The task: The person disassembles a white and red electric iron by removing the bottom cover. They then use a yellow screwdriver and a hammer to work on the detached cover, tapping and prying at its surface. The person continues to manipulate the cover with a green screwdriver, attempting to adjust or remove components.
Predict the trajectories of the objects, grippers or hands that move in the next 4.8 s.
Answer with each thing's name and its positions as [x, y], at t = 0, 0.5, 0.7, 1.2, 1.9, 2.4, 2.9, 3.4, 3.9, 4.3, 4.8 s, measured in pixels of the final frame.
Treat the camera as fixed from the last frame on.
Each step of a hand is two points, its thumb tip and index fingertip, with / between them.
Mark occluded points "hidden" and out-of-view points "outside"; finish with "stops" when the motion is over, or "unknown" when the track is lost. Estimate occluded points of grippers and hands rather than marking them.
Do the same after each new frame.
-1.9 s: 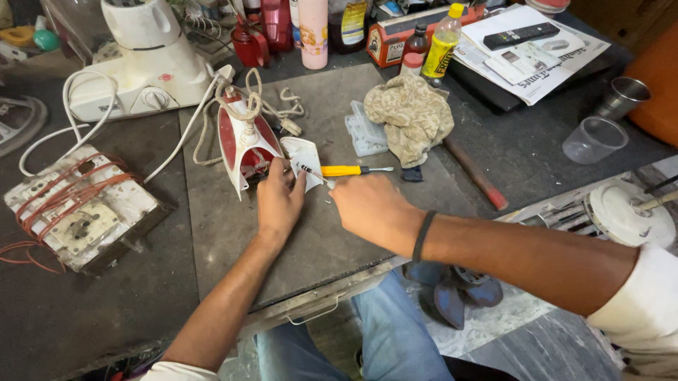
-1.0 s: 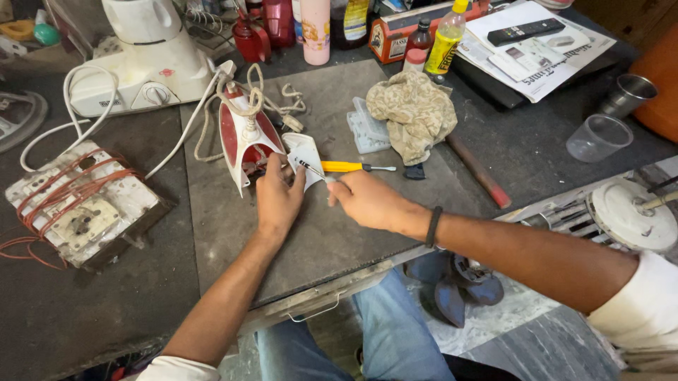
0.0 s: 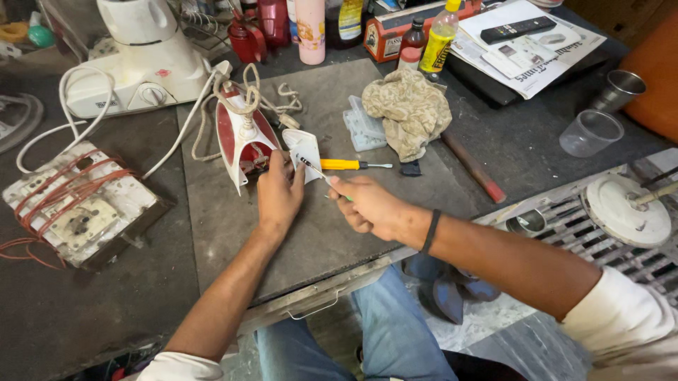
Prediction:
left hand: [302, 165]/[290, 159] [301, 166]/[287, 161] [301, 166]/[286, 160] [303, 166]/[288, 162] [304, 166]/[290, 161] [304, 165]/[290, 162] [304, 164]/[290, 157] [304, 165]/[292, 160] [305, 166]/[292, 161] [309, 168]/[299, 153] [309, 168]/[302, 151]
right hand: [334, 182]/[338, 203] [345, 188]/[350, 175] [348, 202]/[343, 180] [332, 184]/[335, 205] [334, 196]/[330, 206] [338, 185]/[353, 189] [324, 207]/[329, 195] [333, 187]/[337, 210] [341, 191]/[358, 185] [335, 195]/[325, 211] [338, 187]/[356, 199]

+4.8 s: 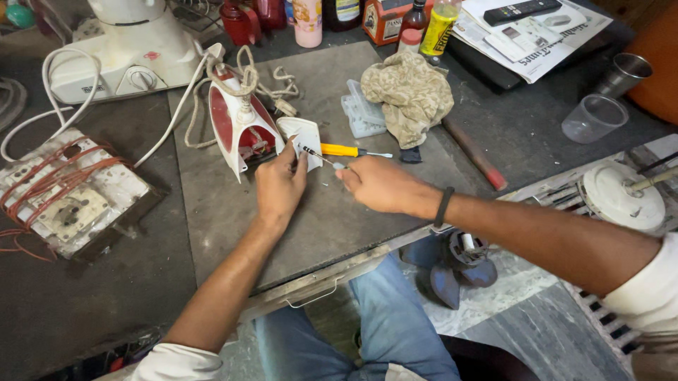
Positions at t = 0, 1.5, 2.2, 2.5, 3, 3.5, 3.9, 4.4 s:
right hand: [336, 174]/[354, 186] [352, 181]/[353, 165] [330, 173]/[345, 176] [352, 178]/[355, 166] [335, 168]/[339, 191] [345, 187]/[355, 179] [339, 168]/[340, 189] [356, 178]/[362, 175]

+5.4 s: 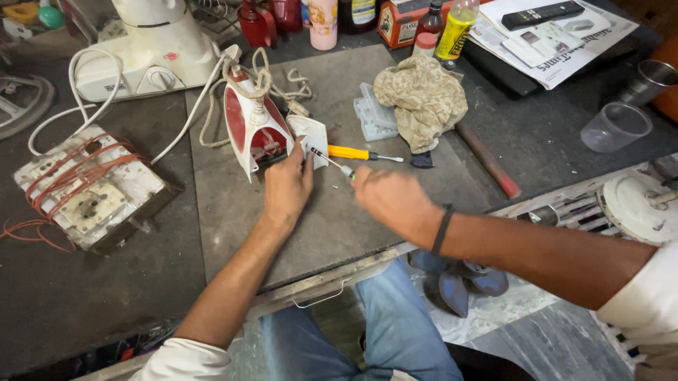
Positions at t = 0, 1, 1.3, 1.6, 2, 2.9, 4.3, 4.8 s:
white plastic iron cover: [310, 139] [307, 125] [316, 130] [320, 141] [324, 149] [401, 151] [417, 130] [349, 122]
green-handled screwdriver: [347, 171] [388, 163] [361, 125] [338, 123] [339, 126] hidden [363, 141] [363, 141]
hammer with red-tipped wooden handle: [485, 159] [485, 159] [485, 159] [485, 159] [485, 159] [476, 156] [496, 94] [417, 137]
left hand: [310, 155]/[303, 137] [317, 161]/[308, 125] [320, 165]/[324, 130] [330, 179]/[322, 135] [314, 160]/[300, 120] [384, 148]/[382, 132] [407, 128]/[393, 119] [334, 122]/[326, 108]
right hand: [357, 184]/[374, 188] [389, 175]/[399, 170] [365, 139]/[371, 136] [334, 138]/[346, 132] [338, 140]/[344, 131] [448, 131]/[455, 111] [493, 119]/[528, 89] [438, 155]/[450, 137]

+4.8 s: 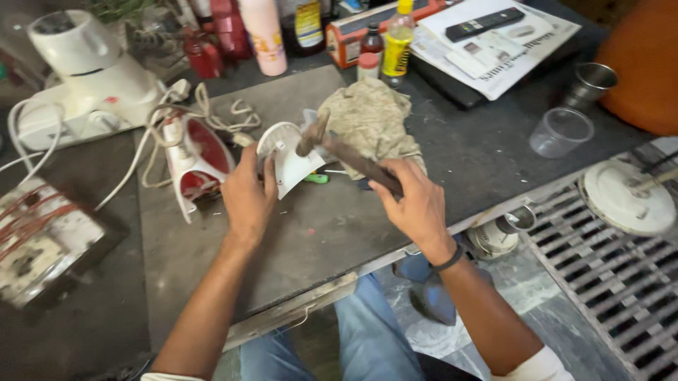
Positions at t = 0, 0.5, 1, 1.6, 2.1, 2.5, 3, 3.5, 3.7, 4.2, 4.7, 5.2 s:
white plastic iron cover: [287, 157] [270, 166] [275, 169] [272, 167] [269, 165] [270, 163] [273, 169] [274, 165] [276, 163] [278, 170] [271, 179] [268, 185]
hammer with red-tipped wooden handle: [360, 164] [330, 180] [329, 181] [329, 179] [329, 174] [336, 175] [328, 190] [334, 180] [334, 179] [325, 190] [326, 192] [322, 194]
left hand: [271, 158]/[262, 145] [255, 171]/[249, 154] [258, 180]/[257, 165] [253, 173]/[248, 165] [250, 175]/[244, 164] [252, 176]/[244, 163] [255, 175]/[249, 167] [256, 173]/[247, 165] [257, 176]/[250, 166] [262, 175]/[252, 170] [264, 184]/[244, 168] [251, 187]/[244, 173]
right hand: [373, 185]/[383, 166] [347, 204]/[337, 173] [344, 202]/[335, 176] [343, 202]/[335, 174] [346, 203]/[339, 177] [353, 201]/[347, 180] [348, 216]/[338, 194] [355, 212]/[342, 183] [352, 209]/[344, 184] [340, 216]/[332, 189] [341, 214]/[330, 187] [335, 215]/[325, 190]

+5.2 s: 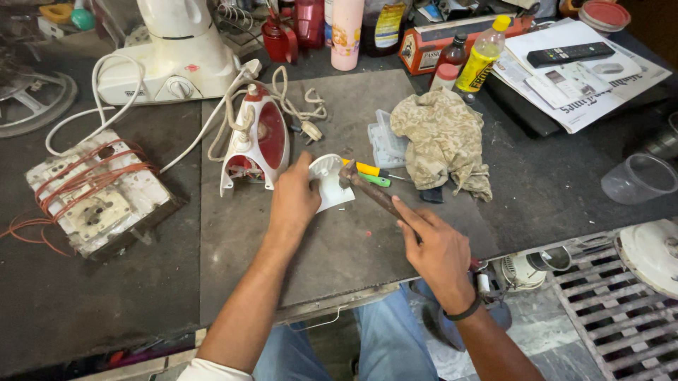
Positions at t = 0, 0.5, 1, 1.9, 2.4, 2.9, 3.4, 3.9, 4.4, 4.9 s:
white plastic iron cover: [331, 181] [329, 179] [329, 179] [329, 178] [330, 179] [330, 179] [329, 177] [329, 177] [329, 180] [318, 165]
hammer with red-tipped wooden handle: [386, 201] [374, 200] [372, 198] [371, 206] [378, 205] [372, 210] [368, 205] [370, 208] [373, 212] [364, 163]
left hand: [314, 180]/[310, 165] [312, 182]/[306, 164] [313, 182]/[306, 162] [313, 181]/[305, 162] [312, 182]/[305, 163] [312, 184]/[304, 164] [311, 182]/[303, 162] [312, 182]/[303, 161] [313, 184]/[303, 163] [303, 167]/[294, 155]
right hand: [399, 225]/[394, 199] [399, 223]/[394, 197] [402, 220]/[396, 192] [400, 227]/[391, 197] [408, 222]/[404, 195] [406, 230]/[393, 200] [400, 222]/[395, 194] [401, 220]/[394, 192] [405, 223]/[397, 193] [392, 173]/[397, 142]

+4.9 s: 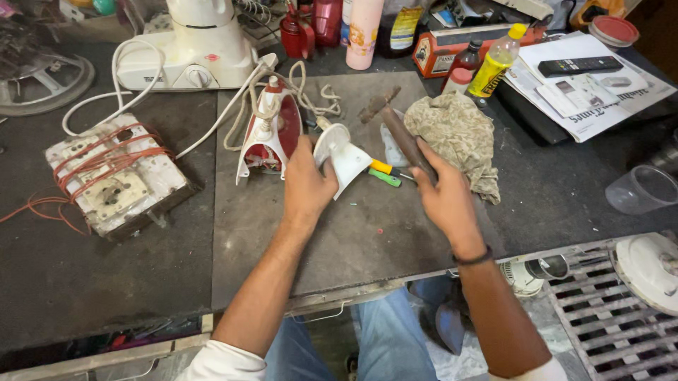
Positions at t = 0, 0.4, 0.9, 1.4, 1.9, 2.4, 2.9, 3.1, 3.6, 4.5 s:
green-handled screwdriver: [380, 176] [380, 176] [384, 164] [388, 153] [391, 144] [405, 135] [384, 124] [374, 131] [365, 151] [371, 165]
hammer with red-tipped wooden handle: [409, 148] [376, 136] [339, 99] [380, 138] stops
left hand: [327, 157]/[319, 145] [346, 152]/[333, 129] [357, 162]/[349, 135] [352, 159]/[342, 132] [346, 159]/[343, 143] [345, 162]/[344, 149] [340, 159]/[335, 143] [335, 157]/[328, 143] [338, 161]/[334, 146] [341, 164]/[337, 151]
right hand: [413, 169]/[420, 139] [385, 156]/[382, 133] [379, 157]/[379, 144] [380, 186]/[383, 171] [400, 167]/[403, 161] [375, 158]/[374, 154] [357, 148]/[357, 138] [366, 165]/[371, 150] [378, 196]/[381, 185] [377, 200]/[378, 191]

